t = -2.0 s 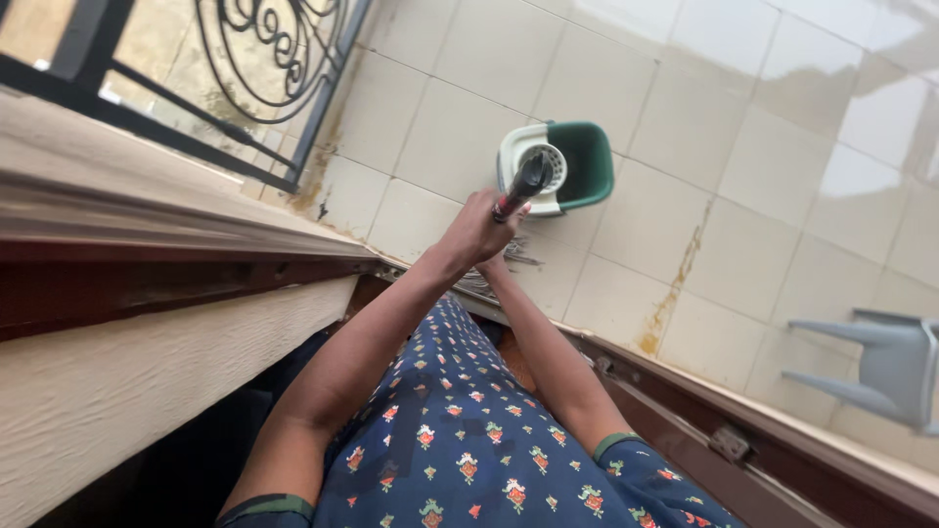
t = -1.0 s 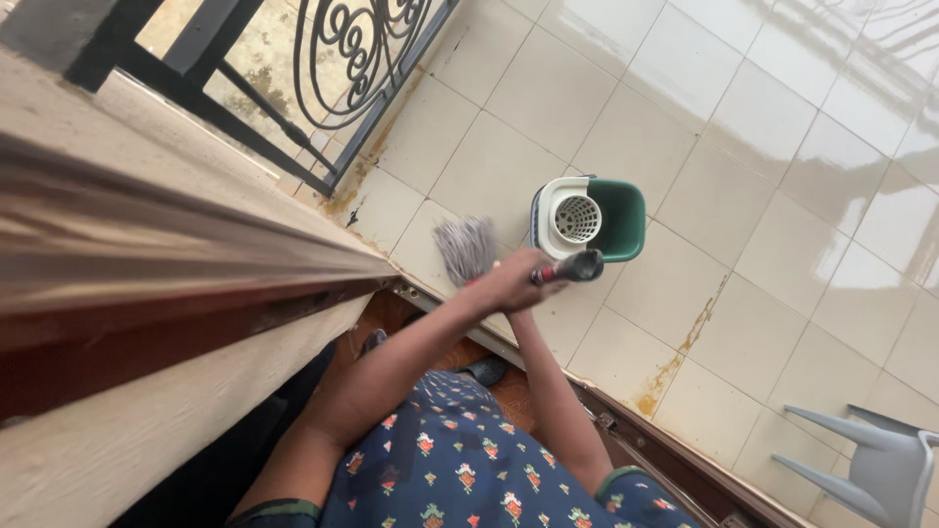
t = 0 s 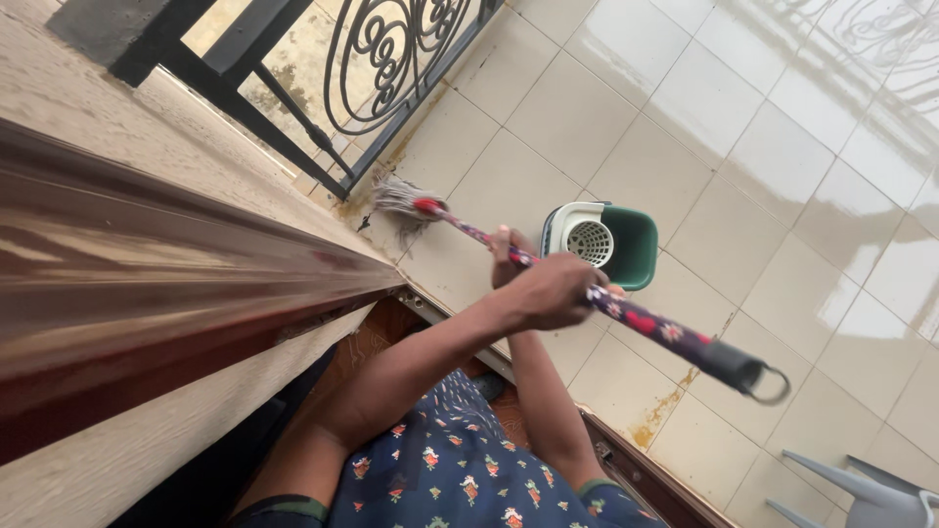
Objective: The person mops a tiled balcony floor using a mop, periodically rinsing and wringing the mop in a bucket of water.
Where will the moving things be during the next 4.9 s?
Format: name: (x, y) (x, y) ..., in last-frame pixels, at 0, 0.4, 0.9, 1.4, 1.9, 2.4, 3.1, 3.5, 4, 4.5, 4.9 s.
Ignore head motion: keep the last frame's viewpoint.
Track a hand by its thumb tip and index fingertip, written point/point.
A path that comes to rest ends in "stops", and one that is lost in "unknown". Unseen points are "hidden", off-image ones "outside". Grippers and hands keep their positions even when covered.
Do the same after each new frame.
string mop with floral handle: (496, 243) (530, 311) (473, 243) (541, 247) (537, 231) (505, 248) (473, 281) (483, 295) (498, 402) (555, 516) (615, 477)
left hand: (593, 301)/(590, 301) (566, 402)/(572, 397) (537, 317)/(525, 314) (573, 301)/(549, 301) (583, 268)/(567, 269) (564, 283)/(564, 280) (535, 307)/(535, 305) (542, 307)/(537, 305) (516, 388)/(505, 401) (556, 514)/(534, 505) (644, 498)/(615, 493)
right hand: (505, 227)/(493, 245) (553, 277)/(535, 282) (468, 236)/(463, 240) (521, 240)/(531, 233) (520, 230)/(528, 223) (482, 236)/(485, 239) (452, 258)/(447, 271) (465, 256)/(462, 267) (479, 376)/(477, 367) (536, 478)/(537, 478) (559, 429)/(562, 426)

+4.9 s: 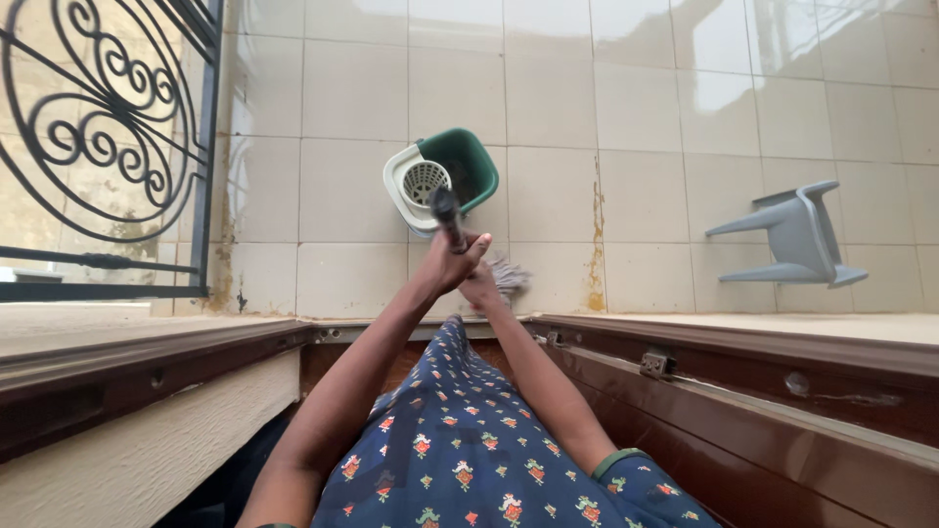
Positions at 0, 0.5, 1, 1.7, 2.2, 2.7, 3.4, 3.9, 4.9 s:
string mop with floral handle: (462, 249) (465, 188) (503, 98) (526, 49) (462, 136) (394, 132) (325, 159) stops
left hand: (487, 237)/(472, 260) (501, 198)/(481, 164) (533, 72)/(522, 18) (551, 72)/(550, 27) (474, 153)/(477, 134) (402, 175)/(403, 145) (344, 144)/(317, 94) (274, 120)/(230, 52) (230, 140)/(208, 74)
right hand: (451, 273)/(456, 270) (451, 183)/(436, 176) outside/(581, 16) (545, 28)/(534, 41) (433, 142)/(432, 130) (391, 158)/(389, 125) (393, 145)/(423, 105) (266, 148)/(291, 57) (219, 134)/(269, 66)

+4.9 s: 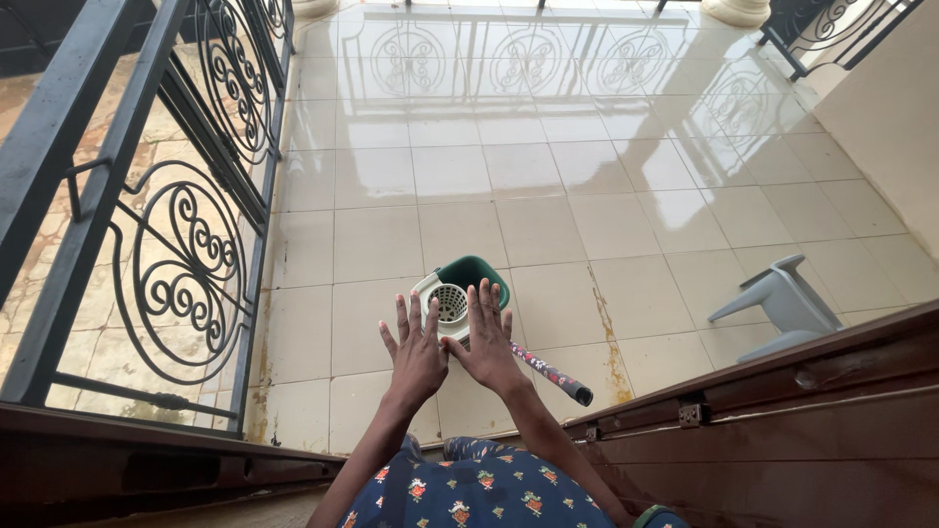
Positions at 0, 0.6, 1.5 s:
right hand: (441, 341)/(476, 287) (442, 342)/(474, 288) (462, 331)/(479, 288)

